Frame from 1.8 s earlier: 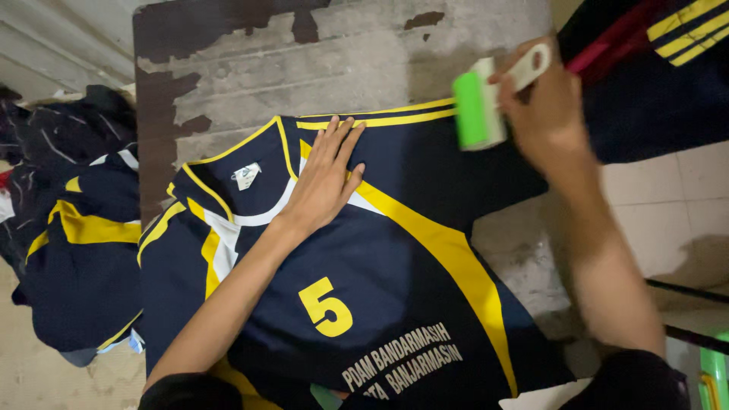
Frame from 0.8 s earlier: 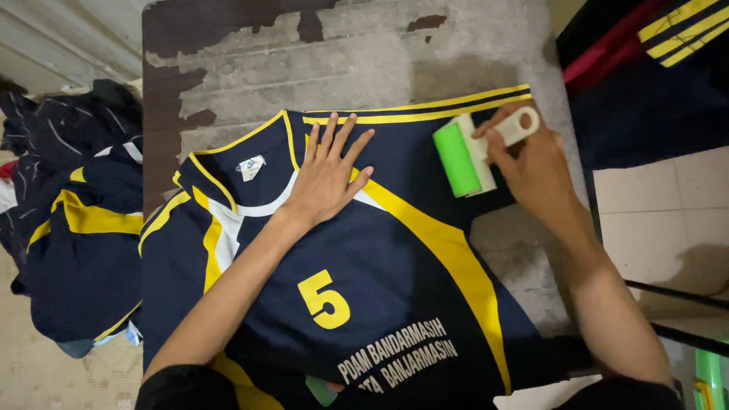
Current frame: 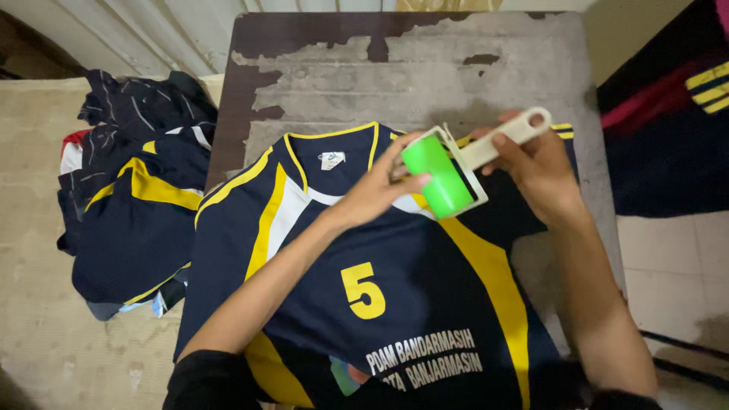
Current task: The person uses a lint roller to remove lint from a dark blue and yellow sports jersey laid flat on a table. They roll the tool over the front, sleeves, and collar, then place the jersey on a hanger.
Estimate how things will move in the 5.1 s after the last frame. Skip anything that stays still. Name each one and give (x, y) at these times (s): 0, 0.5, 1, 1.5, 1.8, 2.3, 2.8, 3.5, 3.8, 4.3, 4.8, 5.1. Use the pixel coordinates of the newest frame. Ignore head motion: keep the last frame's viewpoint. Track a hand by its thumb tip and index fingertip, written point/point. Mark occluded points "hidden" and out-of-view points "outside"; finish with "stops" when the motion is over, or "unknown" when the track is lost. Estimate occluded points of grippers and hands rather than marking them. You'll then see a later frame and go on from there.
green and white lint roller: (451, 169) (398, 107) (313, 75) (314, 64) stops
navy and yellow number 5 jersey: (355, 264) (355, 264) (355, 264) (355, 264) (364, 264) (412, 253) (438, 245) hidden hidden hidden hidden hidden
left hand: (428, 176)/(432, 131) (365, 130)/(362, 102) (290, 96)/(278, 80) (293, 130)/(270, 90) (342, 202)/(335, 159) (415, 198)/(420, 155) (453, 180)/(467, 133) unknown
right hand: (496, 137)/(498, 120) (417, 161)/(422, 104) (341, 129)/(337, 79) (418, 122)/(421, 98) (493, 178)/(497, 141) (597, 212)/(610, 198) (606, 275)/(612, 247) outside unknown

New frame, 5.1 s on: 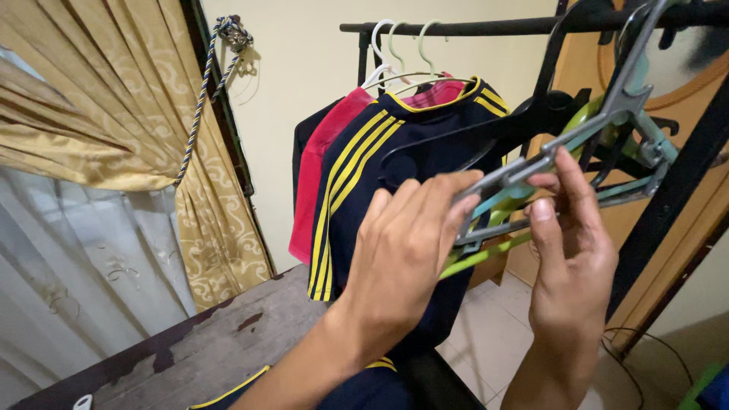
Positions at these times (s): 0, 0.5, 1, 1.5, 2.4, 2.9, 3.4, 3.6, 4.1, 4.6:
navy and yellow number 5 jersey: (256, 393) (256, 393) (256, 393) (256, 393) (256, 393) (256, 393) outside outside outside outside
grey plastic hanger: (615, 131) (579, 157) (396, 313) (320, 340) (380, 341) (364, 315) (323, 328) (287, 350) (260, 377) (241, 374)
left hand: (471, 206)/(474, 182) (396, 251)/(394, 227) (231, 387)/(226, 370) outside outside/(212, 407) (227, 389)/(233, 368) (223, 379)/(224, 368) (227, 377)/(226, 366) (237, 380)/(235, 367) (299, 391)/(288, 349)
right hand: (538, 201)/(561, 153) (493, 252)/(513, 192) (344, 378)/(350, 313) (304, 348)/(297, 348) (393, 330)/(385, 324) (372, 302)/(367, 293) (328, 314)/(325, 306) (296, 332)/(290, 325) (290, 345)/(283, 341) (315, 340)/(314, 338)

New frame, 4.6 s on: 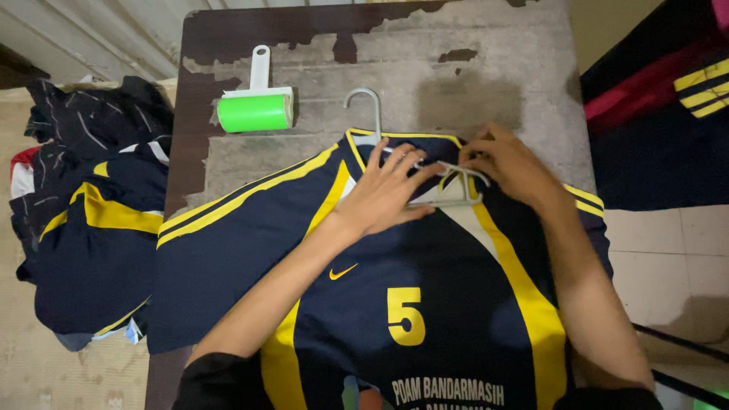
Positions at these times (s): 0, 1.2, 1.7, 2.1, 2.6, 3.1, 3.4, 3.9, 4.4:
navy and yellow number 5 jersey: (404, 293) (411, 288) (412, 288) (414, 286) (412, 287) (412, 289) (413, 287) (412, 287) (417, 283)
grey plastic hanger: (370, 154) (377, 153) (384, 154) (395, 149) (407, 142) (404, 144) (410, 133) (421, 123) (451, 113)
left hand: (432, 213)/(441, 164) (430, 198)/(438, 153) (358, 160)/(356, 130) (356, 161)/(358, 133) (346, 178)/(334, 146) (349, 182)/(341, 140) (355, 176)/(348, 135) (372, 140)/(367, 120) (389, 132)/(384, 110)
right hand: (467, 166)/(465, 162) (471, 164)/(465, 146) (435, 174)/(441, 169) (423, 157)/(429, 147) (474, 147)/(483, 139) (437, 149)/(447, 124) (427, 131)/(433, 123) (442, 122)/(447, 114) (504, 127)/(507, 98)

